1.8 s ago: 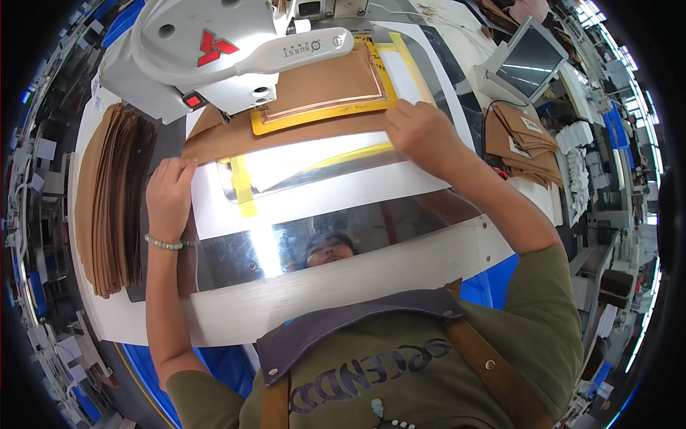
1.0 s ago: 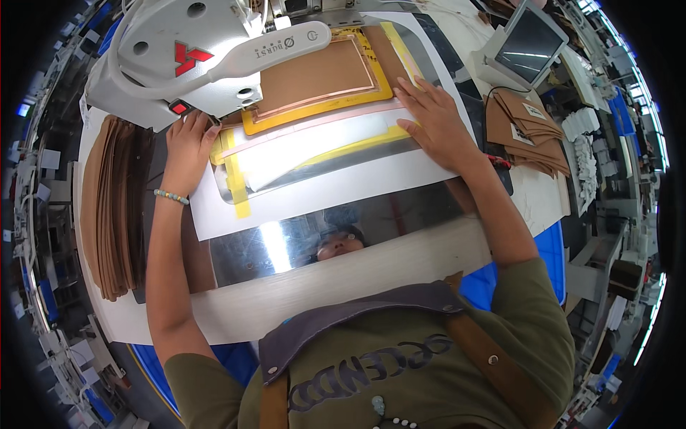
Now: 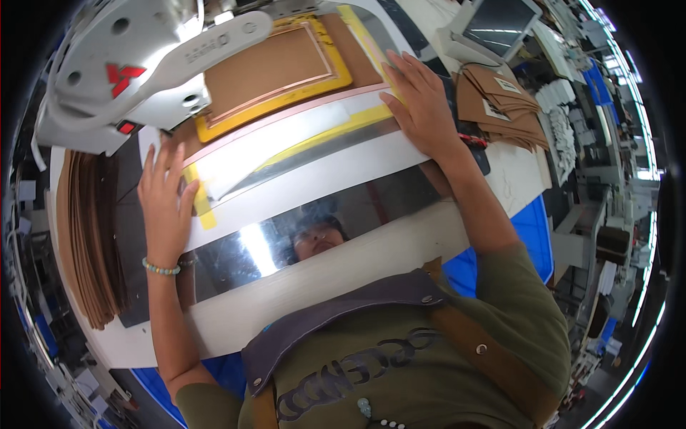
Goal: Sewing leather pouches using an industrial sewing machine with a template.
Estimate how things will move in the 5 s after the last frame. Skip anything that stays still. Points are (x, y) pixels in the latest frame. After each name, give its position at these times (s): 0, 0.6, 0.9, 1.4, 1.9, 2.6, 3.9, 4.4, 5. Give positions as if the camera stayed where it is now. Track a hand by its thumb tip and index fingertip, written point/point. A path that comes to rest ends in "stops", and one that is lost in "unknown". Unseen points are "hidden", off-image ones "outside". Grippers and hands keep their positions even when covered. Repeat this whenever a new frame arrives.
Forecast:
large brown leather panel: (270, 77) (275, 75) (264, 78) (240, 86) (288, 69) stops
small brown pocket piece with label: (499, 88) (499, 88) (499, 88) (499, 88) (499, 88) (499, 88) (492, 86) (263, 61) (242, 86)
right hand: (383, 100)/(386, 68) (374, 112)/(377, 82) (377, 104)/(386, 72) (382, 108)/(376, 80) (381, 106)/(377, 84) (250, 103)/(258, 100) (508, 77)/(509, 79) (277, 38)/(280, 38) (254, 74)/(254, 79)

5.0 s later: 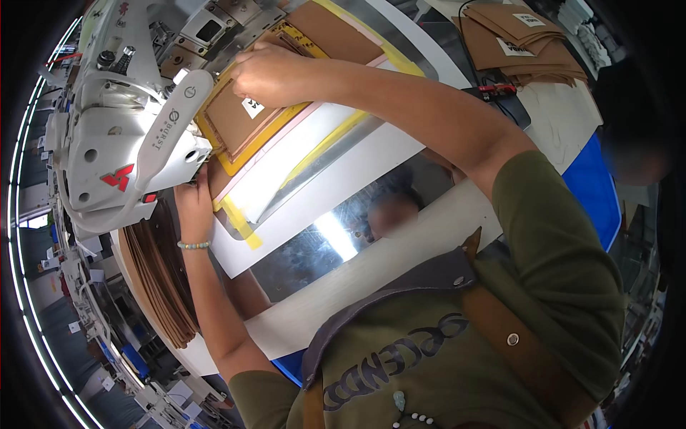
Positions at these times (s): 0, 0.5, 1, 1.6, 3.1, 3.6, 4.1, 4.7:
large brown leather panel: (338, 41) (338, 41) (338, 41) (338, 41) (301, 85) (304, 114) (303, 114) (295, 120)
small brown pocket piece with label: (244, 109) (244, 111) (251, 98) (254, 85) (281, 134) (292, 134) (291, 133) (288, 139)
left hand: (205, 174)/(201, 162) (214, 141)/(214, 118) (211, 148)/(210, 132) (213, 135)/(211, 116) (217, 197)/(218, 186) (254, 192)/(254, 166) (266, 183)/(264, 150) (268, 178)/(258, 150)
right hand: (252, 93)/(254, 97) (250, 96)/(252, 100) (254, 131)/(239, 146) (250, 130)/(239, 144) (259, 146)/(245, 152) (357, 88)/(327, 80) (347, 91)/(322, 84) (340, 92)/(322, 87)

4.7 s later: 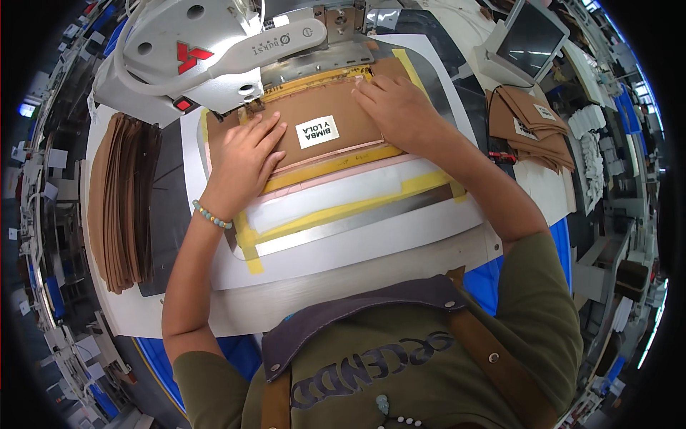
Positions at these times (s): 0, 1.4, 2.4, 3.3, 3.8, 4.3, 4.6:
large brown leather panel: (319, 118) (266, 147) (234, 157) (228, 145) (222, 128) (234, 112) (236, 115)
small brown pocket piece with label: (316, 127) (244, 148) (228, 155) (223, 144) (214, 126) (208, 122) (212, 120)
left hand: (279, 154)/(283, 125) (275, 146)/(281, 122) (254, 201)/(262, 167) (257, 185)/(266, 154) (256, 155)/(259, 126) (241, 133)/(245, 116) (172, 140)/(174, 124)
right hand: (374, 109)/(362, 99) (348, 122)/(327, 111) (291, 143)/(266, 136) (298, 151)/(273, 143) (331, 109)/(310, 97) (327, 113)/(309, 99) (320, 118)/(306, 109)

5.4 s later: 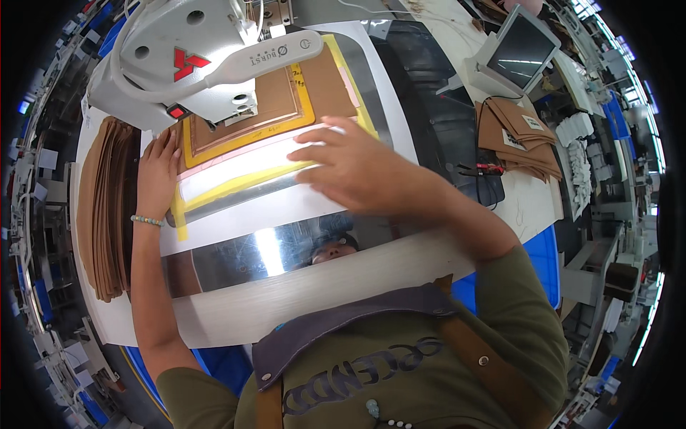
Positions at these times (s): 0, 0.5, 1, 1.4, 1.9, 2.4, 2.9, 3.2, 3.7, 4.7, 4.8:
large brown leather panel: (263, 105) (317, 92) (187, 145) (138, 220) (186, 387) (173, 354) hidden hidden hidden hidden hidden
small brown pocket piece with label: (257, 105) (307, 89) (176, 147) (123, 244) (185, 387) hidden hidden hidden hidden hidden hidden
white backing sheet: hidden (273, 154) (273, 154) (273, 154) (273, 154) (273, 154) (273, 154) (270, 161) (272, 159) (293, 100) (287, 97)
left hand: (175, 152)/(173, 133) (223, 128)/(217, 133) (100, 179)/(97, 166) (77, 282)/(67, 271) (203, 424)/(197, 423) (174, 369)/(162, 371) (132, 304)/(128, 289) (259, 176)/(249, 154) (261, 167)/(252, 164) (247, 159)/(240, 133) (252, 161)/(241, 130)
right hand: (318, 185)/(304, 175) (310, 193)/(302, 187) (311, 158)/(298, 148) (306, 154)/(292, 146) (306, 151)/(289, 144) (309, 154)/(291, 148) (308, 164)/(288, 156) (305, 166)/(286, 161) (288, 166)/(280, 148) (319, 91)/(323, 91) (316, 99)/(316, 96)

